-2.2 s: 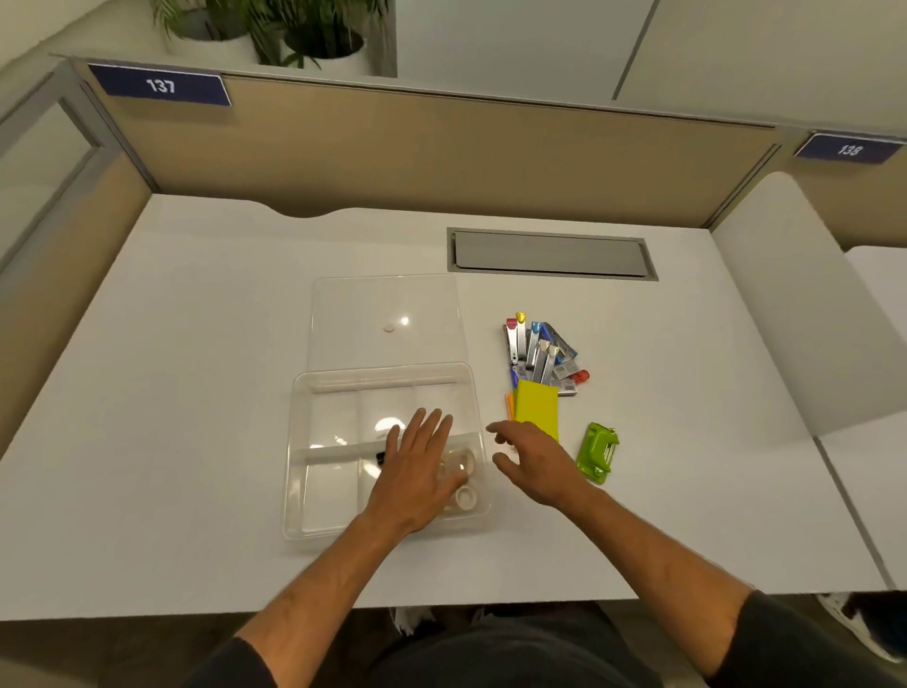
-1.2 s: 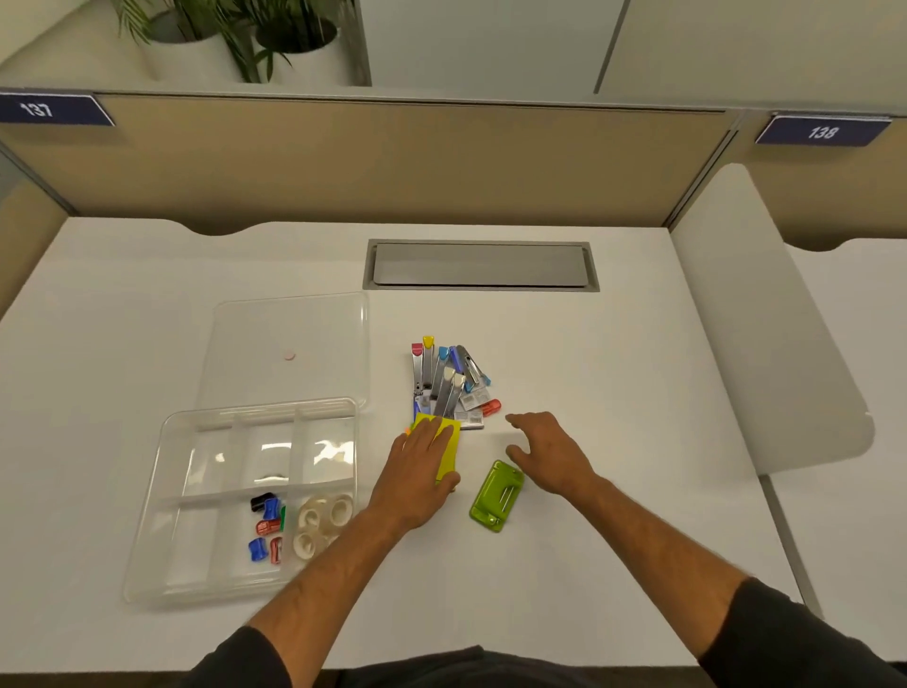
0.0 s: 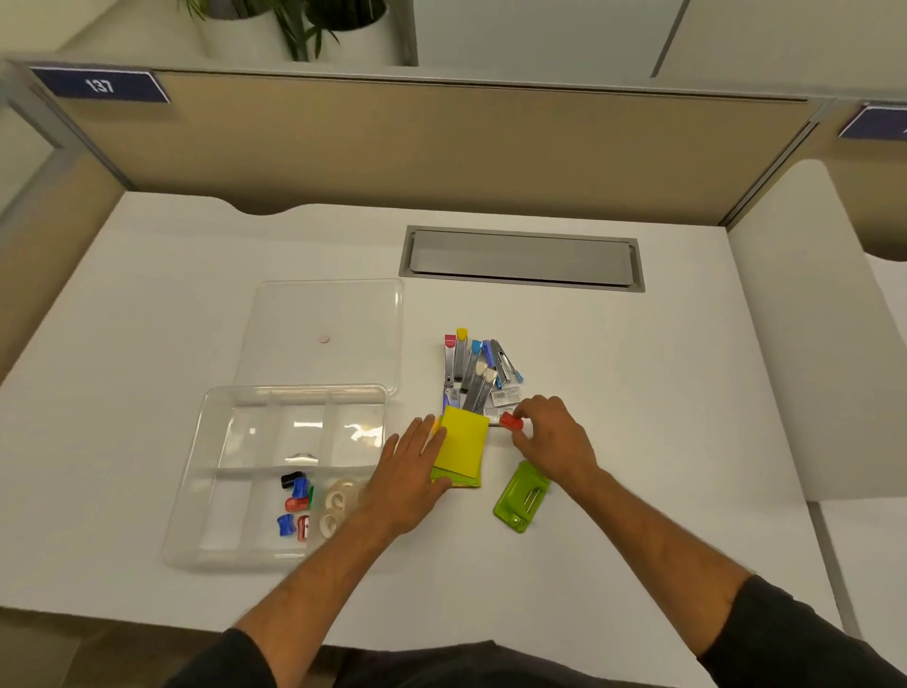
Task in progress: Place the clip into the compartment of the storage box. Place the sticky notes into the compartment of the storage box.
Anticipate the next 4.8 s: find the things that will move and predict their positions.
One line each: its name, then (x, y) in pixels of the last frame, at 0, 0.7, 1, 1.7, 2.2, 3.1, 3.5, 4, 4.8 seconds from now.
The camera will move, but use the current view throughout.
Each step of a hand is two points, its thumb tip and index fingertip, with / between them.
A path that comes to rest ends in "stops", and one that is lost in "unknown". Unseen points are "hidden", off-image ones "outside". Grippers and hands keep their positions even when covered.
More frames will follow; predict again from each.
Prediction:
small red clip: (510, 421) (376, 460) (312, 490) (291, 505) stops
yellow sticky note pad with pink back: (461, 441) (461, 441) (461, 441) (461, 441) (461, 441) (462, 442) (464, 440) (454, 441) (397, 448)
green sticky note pad: (456, 479) (456, 479) (456, 479) (456, 479) (456, 479) (456, 479) (456, 479) (456, 479) (455, 451)
left hand: (452, 477)/(440, 427) (284, 524)/(273, 465) (259, 532)/(245, 474) (258, 526)/(242, 470) (259, 527)/(244, 469) (439, 464)/(429, 433) (449, 456)/(429, 434) (436, 445)/(429, 441) (375, 467)/(372, 467)
right hand: (514, 429)/(515, 415) (372, 474)/(373, 460) (302, 500)/(306, 484) (280, 514)/(288, 487) (331, 490)/(329, 467) (494, 485)/(488, 473) (501, 484)/(489, 473) (497, 458)/(493, 450) (459, 454)/(481, 418)

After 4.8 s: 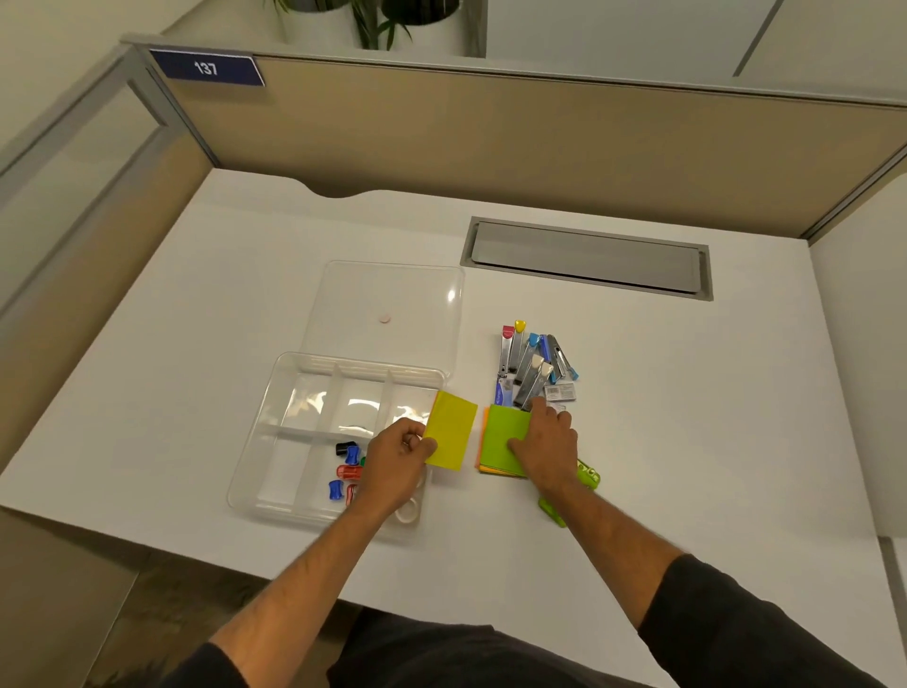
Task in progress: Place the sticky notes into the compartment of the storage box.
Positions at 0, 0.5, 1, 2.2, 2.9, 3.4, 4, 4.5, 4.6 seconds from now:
yellow sticky note pad with pink back: (449, 430) (447, 427) (420, 418) (378, 398) (379, 394) (370, 403) (326, 404) (258, 423) (247, 425)
green sticky note pad: (503, 440) (506, 440) (462, 434) (403, 429) (401, 427) (391, 437) (351, 432) (288, 444) (281, 446)
orange sticky note pad: (483, 441) (483, 441) (483, 441) (495, 434) (497, 430) (495, 443) (419, 422) (335, 425) (323, 440)
left hand: (431, 444)/(429, 443) (425, 436)/(423, 434) (404, 434)/(419, 426) (376, 426)/(374, 419) (377, 423)/(375, 416) (367, 434)/(365, 426) (324, 434)/(323, 429) (260, 452)/(257, 446) (252, 456)/(250, 450)
right hand: (509, 442)/(533, 410) (523, 424)/(526, 424) (483, 411)/(480, 419) (483, 450)/(523, 446) (483, 442)/(537, 430) (489, 450)/(539, 440) (460, 424)/(457, 417) (385, 426)/(386, 418) (374, 443)/(380, 416)

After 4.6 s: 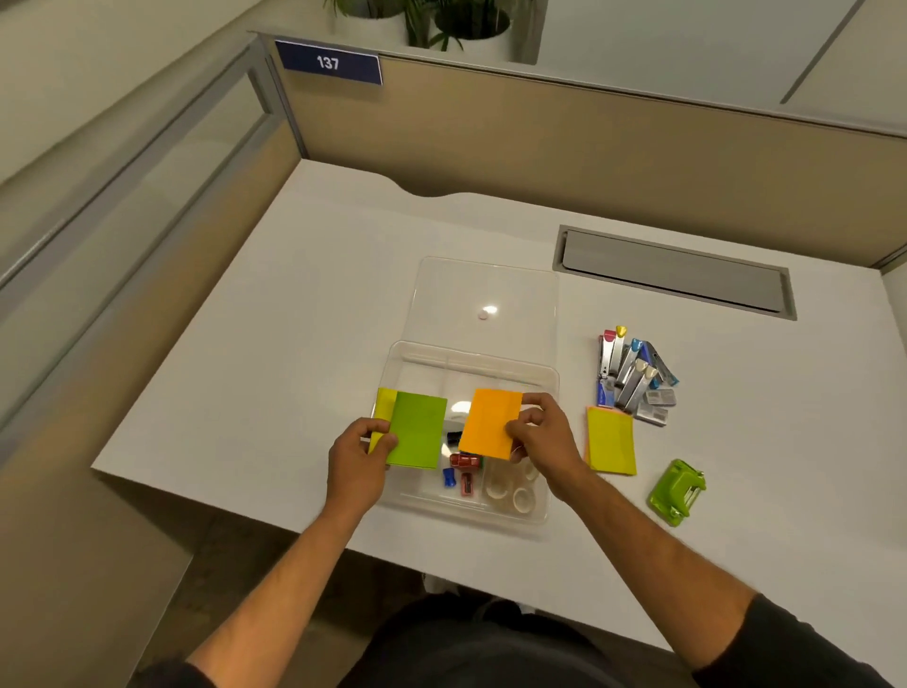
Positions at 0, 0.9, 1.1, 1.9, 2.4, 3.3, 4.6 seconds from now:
yellow sticky note pad with pink back: (384, 407) (347, 378) (350, 379) (354, 398) (359, 397) (398, 440) (396, 456)
green sticky note pad: (417, 430) (367, 397) (368, 399) (389, 415) (386, 447) (385, 473) hidden
orange sticky note pad: (490, 423) (379, 453) (377, 452) (365, 463) (365, 463) hidden hidden
left hand: (391, 437)/(391, 431) (344, 403)/(344, 398) (347, 405)/(347, 398) (331, 408)/(339, 399) (332, 407)/(319, 376) (359, 433)/(363, 409) (501, 443)/(513, 405)
right hand: (512, 432)/(516, 407) (415, 436)/(411, 432) (419, 427)/(414, 427) (415, 423)/(418, 431) (411, 451)/(412, 458) (410, 440)/(414, 425) (544, 436)/(544, 412)

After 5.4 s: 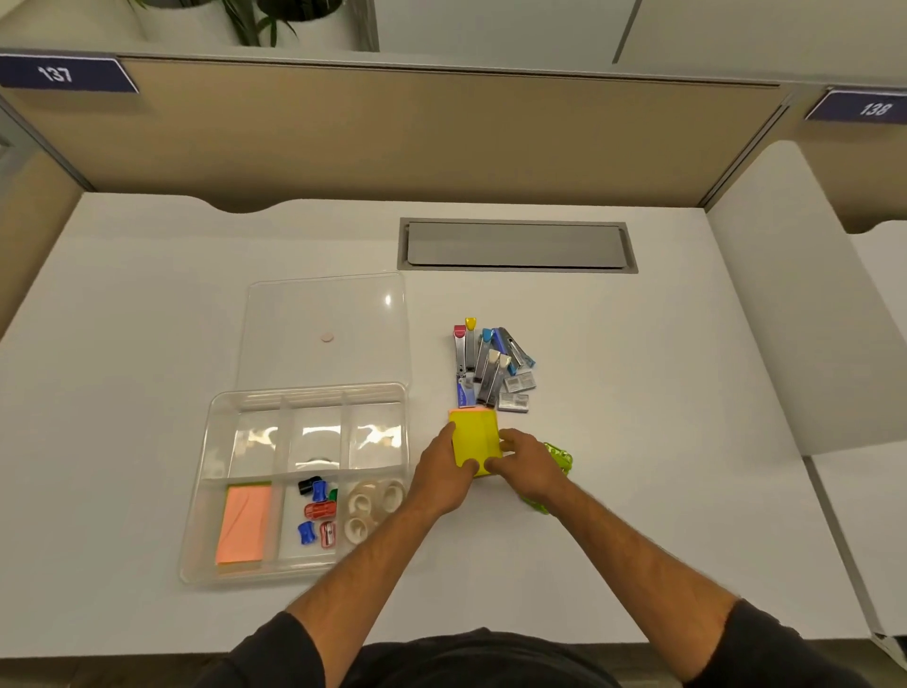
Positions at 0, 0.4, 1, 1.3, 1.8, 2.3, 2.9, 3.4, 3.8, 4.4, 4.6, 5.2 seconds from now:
yellow sticky note pad: (475, 440) (476, 448) (436, 448) (423, 456) (401, 462) (333, 469) (191, 483) (178, 490) (198, 488) (206, 504) (208, 504) (216, 516)
yellow sticky note pad: hidden hidden (478, 439) (470, 443) (456, 444) (392, 425) (210, 524) (193, 534) (152, 584) stops
left hand: (477, 462)/(451, 424) (459, 448)/(444, 422) (417, 453)/(422, 436) (403, 460)/(407, 443) (374, 466)/(381, 448) (295, 471)/(301, 445) (154, 495)/(158, 471) (143, 500)/(145, 480) (161, 501)/(164, 479) (193, 535)/(187, 474) (196, 531)/(193, 470) (182, 518)/(184, 502)
right hand: (486, 463)/(499, 433) (488, 461)/(497, 438) (473, 452)/(499, 431) (463, 474)/(499, 424) (478, 463)/(489, 448) (423, 439)/(423, 442) (271, 532)/(276, 511) (246, 546)/(259, 521) (205, 510)/(233, 478) (198, 516)/(210, 489) (199, 515)/(213, 491) (240, 488)/(232, 483)

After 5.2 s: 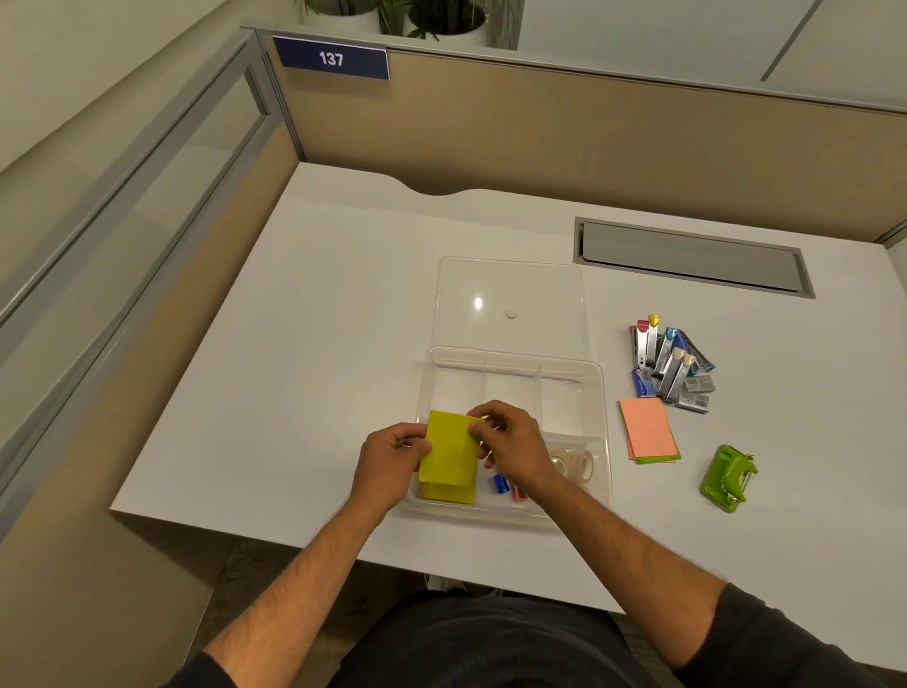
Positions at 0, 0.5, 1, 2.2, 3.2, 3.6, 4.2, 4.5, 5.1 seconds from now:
yellow sticky note pad: (449, 448) (450, 460) (457, 472) stops
pink sticky note pad: (648, 427) (648, 427) (648, 427) (660, 428) (659, 425) (649, 424) (646, 431) (642, 438) (634, 439)
green sticky note pad: (658, 460) (658, 460) (658, 460) (658, 460) (647, 424) (643, 429) (639, 427) (638, 426) (657, 425)
left hand: (426, 443)/(431, 429) (436, 468)/(425, 419) (453, 466)/(436, 416) (644, 434)/(637, 395) (629, 426)/(637, 423) (620, 426)/(627, 424) (610, 433)/(619, 433) (607, 440)/(615, 440) (594, 433)/(604, 433)
right hand: (479, 426)/(472, 421) (475, 443)/(465, 429) (485, 447)/(476, 428) (734, 456)/(720, 448) (642, 444)/(676, 421) (641, 452)/(672, 428) (631, 458)/(673, 420) (632, 461)/(666, 433) (650, 436)/(669, 431)

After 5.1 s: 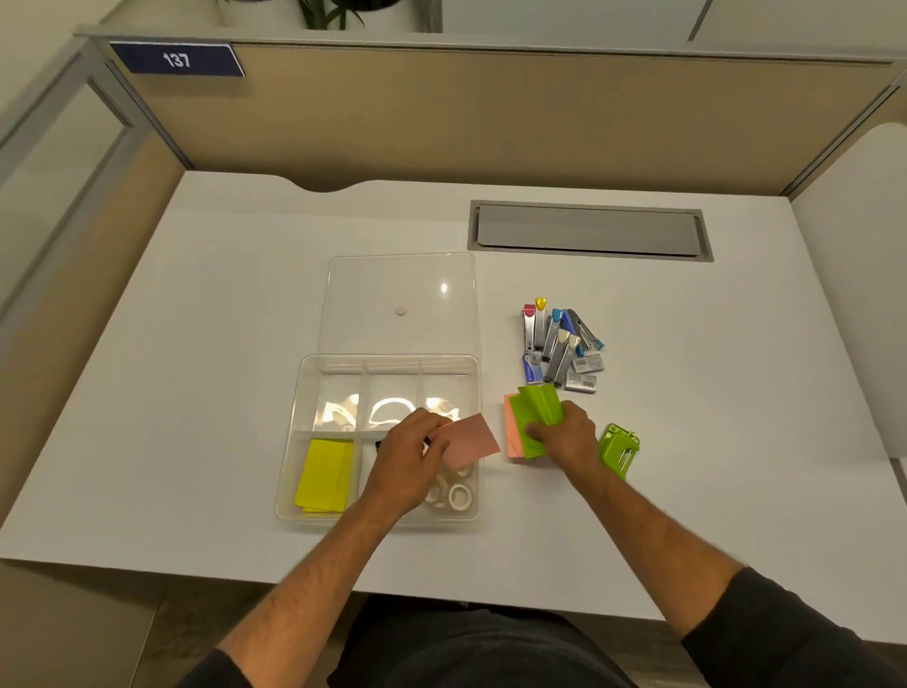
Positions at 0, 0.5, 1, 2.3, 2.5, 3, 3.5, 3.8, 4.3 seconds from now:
pink sticky note pad: (468, 441) (354, 451) (295, 473) (258, 507) (258, 507) (258, 507) hidden hidden hidden
green sticky note pad: (536, 414) (483, 394) (435, 411) (318, 441) (313, 461) (282, 477) (274, 494) (279, 504) (279, 504)
pink sticky note pad: (512, 428) (458, 410) (417, 422) (286, 441) (256, 438) (267, 436) (277, 432) (289, 439) (309, 459)
left hand: (444, 435)/(454, 435) (353, 438)/(366, 426) (302, 444)/(312, 435) (273, 456)/(279, 437) (244, 457)/(244, 439) (249, 460)/(253, 434) (255, 455)/(260, 429) (272, 462)/(273, 432) (281, 469)/(278, 426)
right hand: (527, 426)/(550, 418) (478, 397)/(507, 381) (459, 416)/(459, 400) (369, 433)/(362, 447) (354, 459)/(355, 455) (329, 478)/(336, 448) (319, 473)/(328, 450) (329, 431)/(330, 427) (347, 442)/(340, 426)

